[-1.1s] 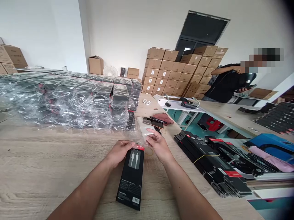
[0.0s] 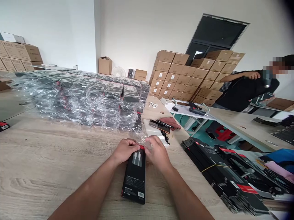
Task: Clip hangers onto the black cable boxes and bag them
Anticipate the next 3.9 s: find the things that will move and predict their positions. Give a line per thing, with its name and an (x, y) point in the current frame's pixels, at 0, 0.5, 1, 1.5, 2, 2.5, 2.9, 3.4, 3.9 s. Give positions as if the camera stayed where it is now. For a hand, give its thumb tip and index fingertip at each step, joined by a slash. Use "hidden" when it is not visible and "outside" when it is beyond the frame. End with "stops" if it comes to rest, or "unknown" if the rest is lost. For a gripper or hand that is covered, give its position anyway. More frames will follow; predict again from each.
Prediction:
black cable box: (135, 174) (136, 179) (132, 180) (134, 178) (134, 169) (136, 164) (136, 162) (139, 154) (143, 150)
clear plastic bag: (142, 135) (151, 137) (145, 140) (142, 140) (144, 139) (146, 136) (145, 133) (145, 130) (144, 140)
left hand: (141, 146)/(139, 149) (141, 152)/(141, 144) (144, 154)/(143, 151) (142, 157)/(138, 143) (140, 151)/(143, 141) (138, 146)/(141, 140) (137, 144)/(138, 136) (138, 137)/(137, 132) (135, 156)/(135, 152)
right hand: (149, 144)/(147, 142) (161, 136)/(160, 137) (145, 145)/(143, 147) (149, 145)/(143, 145) (150, 144)/(142, 143) (152, 142)/(153, 146) (153, 145)/(152, 146) (153, 136)/(153, 140) (149, 155)/(145, 144)

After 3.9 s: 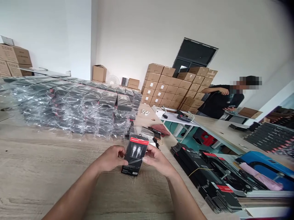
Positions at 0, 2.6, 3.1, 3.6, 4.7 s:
black cable box: (135, 156) (133, 126) stops
clear plastic bag: (136, 147) (133, 128) stops
black cable box: hidden outside outside (136, 153) (123, 172)
left hand: (128, 163)/(127, 159) outside (4, 150)/outside (125, 145)/(138, 152) (126, 154)/(126, 144)

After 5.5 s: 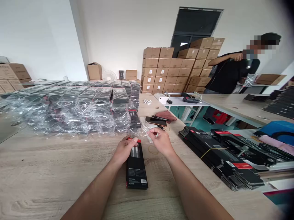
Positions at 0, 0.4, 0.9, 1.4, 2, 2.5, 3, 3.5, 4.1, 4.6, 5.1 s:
black cable box: (136, 164) (137, 165) (138, 166) (136, 165) (136, 162) (135, 164) (138, 168) (140, 169) (139, 166) (138, 166) (135, 177)
clear plastic bag: (145, 130) (140, 137) (137, 137) (137, 134) (137, 133) (134, 134) (135, 133) (133, 133) (137, 135) (140, 135) (140, 136)
left hand: (136, 138)/(138, 145) (140, 144)/(141, 144) (140, 146)/(139, 146) (137, 143)/(138, 145) (134, 141)/(136, 144) (131, 141)/(135, 146) (130, 139)/(138, 146) (132, 140)/(140, 147) (134, 139)/(139, 147) (136, 147)/(137, 142) (140, 156)/(137, 146)
right hand: (148, 132)/(148, 134) (142, 137)/(143, 138) (141, 144)/(142, 148) (144, 142)/(143, 139) (145, 139)/(144, 135) (143, 141)/(138, 137) (142, 139)/(138, 134) (140, 138)/(137, 136) (148, 138)/(144, 135) (149, 134)/(147, 135) (143, 140)/(141, 141)

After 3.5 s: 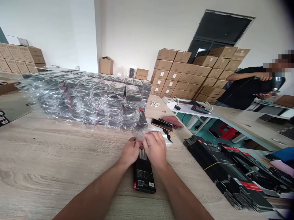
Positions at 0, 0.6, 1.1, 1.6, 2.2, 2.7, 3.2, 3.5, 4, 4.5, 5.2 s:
black cable box: (144, 168) (143, 166) (142, 165) (138, 175) (141, 169) (140, 165) (143, 163) (143, 163) (142, 162) (143, 172) (143, 165)
clear plastic bag: (141, 133) (144, 135) (148, 136) (147, 136) (147, 135) (149, 134) (149, 133) (149, 132) (150, 136) (155, 140) (153, 137)
left hand: (140, 138)/(146, 147) (142, 138)/(144, 147) (141, 147)/(143, 141) (146, 156)/(143, 145) (145, 149)/(143, 140) (141, 146)/(142, 139) (141, 144)/(142, 137) (141, 143)/(142, 138) (142, 145)/(146, 144) (146, 151)/(150, 149) (143, 145)/(145, 140)
right hand: (148, 138)/(145, 136) (154, 140)/(151, 136) (156, 137)/(154, 137) (150, 141)/(147, 142) (149, 140)/(145, 142) (156, 142)/(154, 144) (158, 145)/(156, 146) (157, 144)/(156, 145) (160, 144)/(159, 144) (162, 146)/(162, 147) (160, 147)/(159, 149)

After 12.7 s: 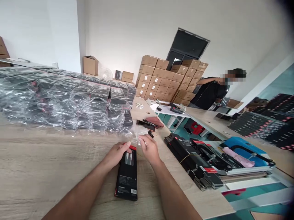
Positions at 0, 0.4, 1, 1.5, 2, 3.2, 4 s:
black cable box: (128, 173) (127, 172) (129, 169) (132, 170) (130, 166) (126, 171) (128, 165)
clear plastic bag: (136, 136) (131, 140) (136, 140) (132, 143) (136, 139) (137, 138) (137, 136)
left hand: (130, 143)/(132, 152) (132, 149)/(133, 150) (132, 144)/(129, 150) (134, 149)/(133, 151) (129, 146)/(129, 149) (131, 152)/(129, 139) (131, 148)/(134, 142)
right hand: (140, 138)/(137, 138) (135, 143)/(133, 145) (146, 147)/(145, 149) (135, 148)/(133, 151) (141, 146)/(138, 141) (140, 143)/(137, 144) (144, 147)/(142, 149)

